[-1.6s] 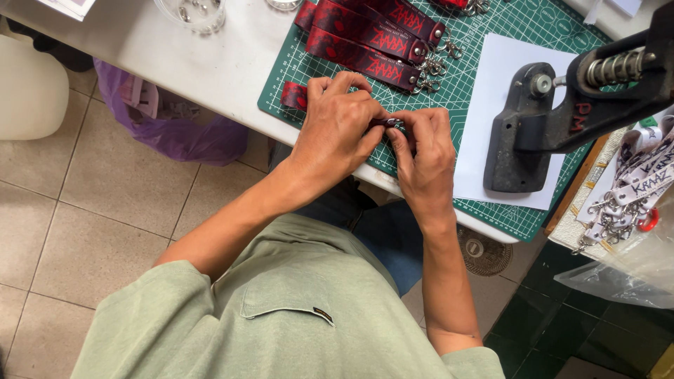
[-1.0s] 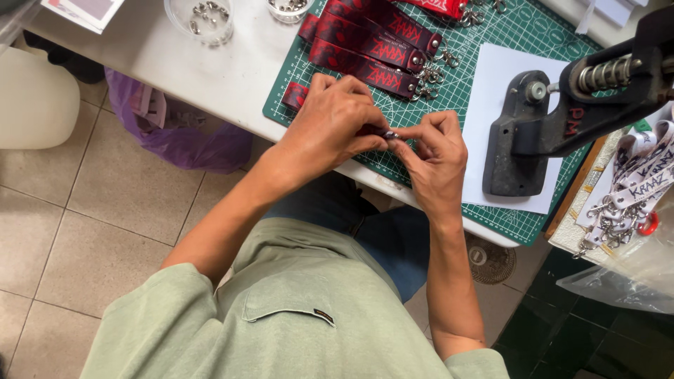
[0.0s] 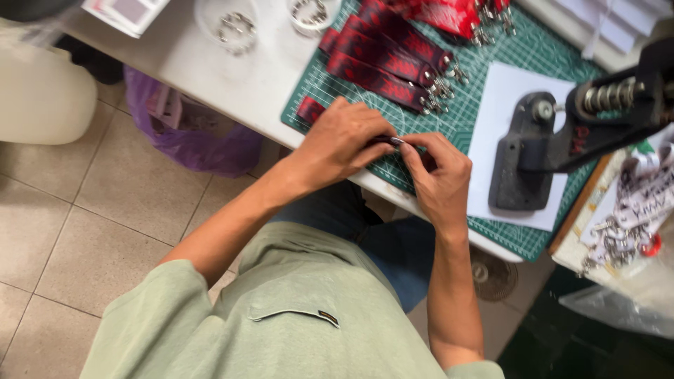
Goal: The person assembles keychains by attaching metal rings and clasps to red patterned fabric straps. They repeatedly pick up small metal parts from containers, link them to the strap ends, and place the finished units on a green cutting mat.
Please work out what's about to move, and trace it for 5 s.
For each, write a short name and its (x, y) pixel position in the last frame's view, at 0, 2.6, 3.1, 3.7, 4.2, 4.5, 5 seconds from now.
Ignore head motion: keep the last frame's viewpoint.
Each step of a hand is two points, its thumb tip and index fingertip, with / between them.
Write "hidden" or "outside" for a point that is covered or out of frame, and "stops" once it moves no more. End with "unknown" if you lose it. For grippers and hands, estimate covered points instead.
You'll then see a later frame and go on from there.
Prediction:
dark red patterned strap with clasp: (342, 123) (363, 112) stops
dark red patterned strap with clasp: hidden hidden hidden (338, 146) (330, 199) (294, 211) (270, 165)
right hand: (401, 145)/(404, 137) (430, 124)/(430, 123) (437, 123)/(441, 111) (374, 176)/(378, 163) (349, 197)/(342, 169) (332, 173)/(329, 146) (245, 23)/(240, 12)

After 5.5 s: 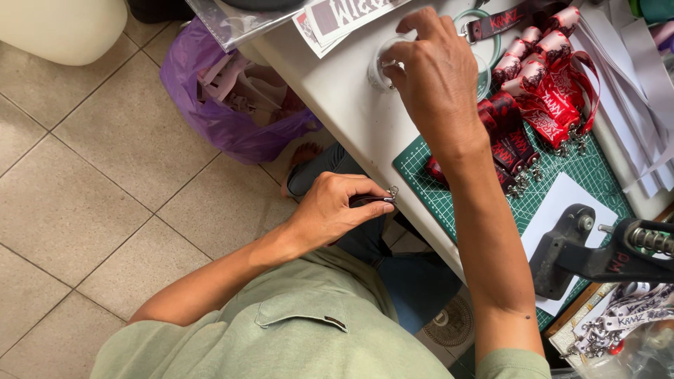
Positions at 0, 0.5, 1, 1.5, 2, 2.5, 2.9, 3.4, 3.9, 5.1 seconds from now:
dark red patterned strap with clasp: (362, 200) (358, 196) (356, 197) (357, 198) (368, 206) (449, 200) (461, 207) (458, 207) (452, 207) (456, 212)
small metal rivet: hidden hidden hidden hidden (434, 90) (481, 217) (479, 222) (471, 213) (472, 214) hidden
left hand: (389, 207)/(389, 197) (385, 204)/(385, 192) (383, 204)/(382, 194) (384, 205)/(383, 194) (400, 205)/(403, 193) (472, 208)/(477, 194) (485, 218)/(489, 204) (482, 217)/(484, 202) (482, 219)/(487, 206) (479, 222)/(487, 213)
right hand: (393, 69)/(388, 61) (386, 67)/(382, 60) (380, 71)/(377, 69) (393, 62)/(401, 53) (443, 97)/(449, 86) (489, 219)/(492, 209) (476, 229)/(486, 221) (474, 219)/(477, 212) (474, 219)/(484, 207) (471, 220)/(486, 199)

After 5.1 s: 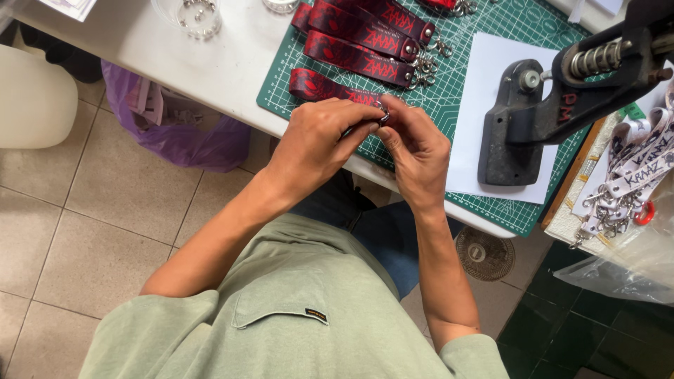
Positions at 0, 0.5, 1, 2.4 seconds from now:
dark red patterned strap with clasp: (352, 127) (351, 122) (353, 127) (347, 142)
left hand: (374, 127)/(378, 113) (371, 130)/(378, 111) (373, 132)/(379, 117) (365, 147)/(371, 130)
right hand: (377, 131)/(386, 100) (372, 134)/(379, 116) (376, 135)/(381, 121) (373, 143)/(385, 135)

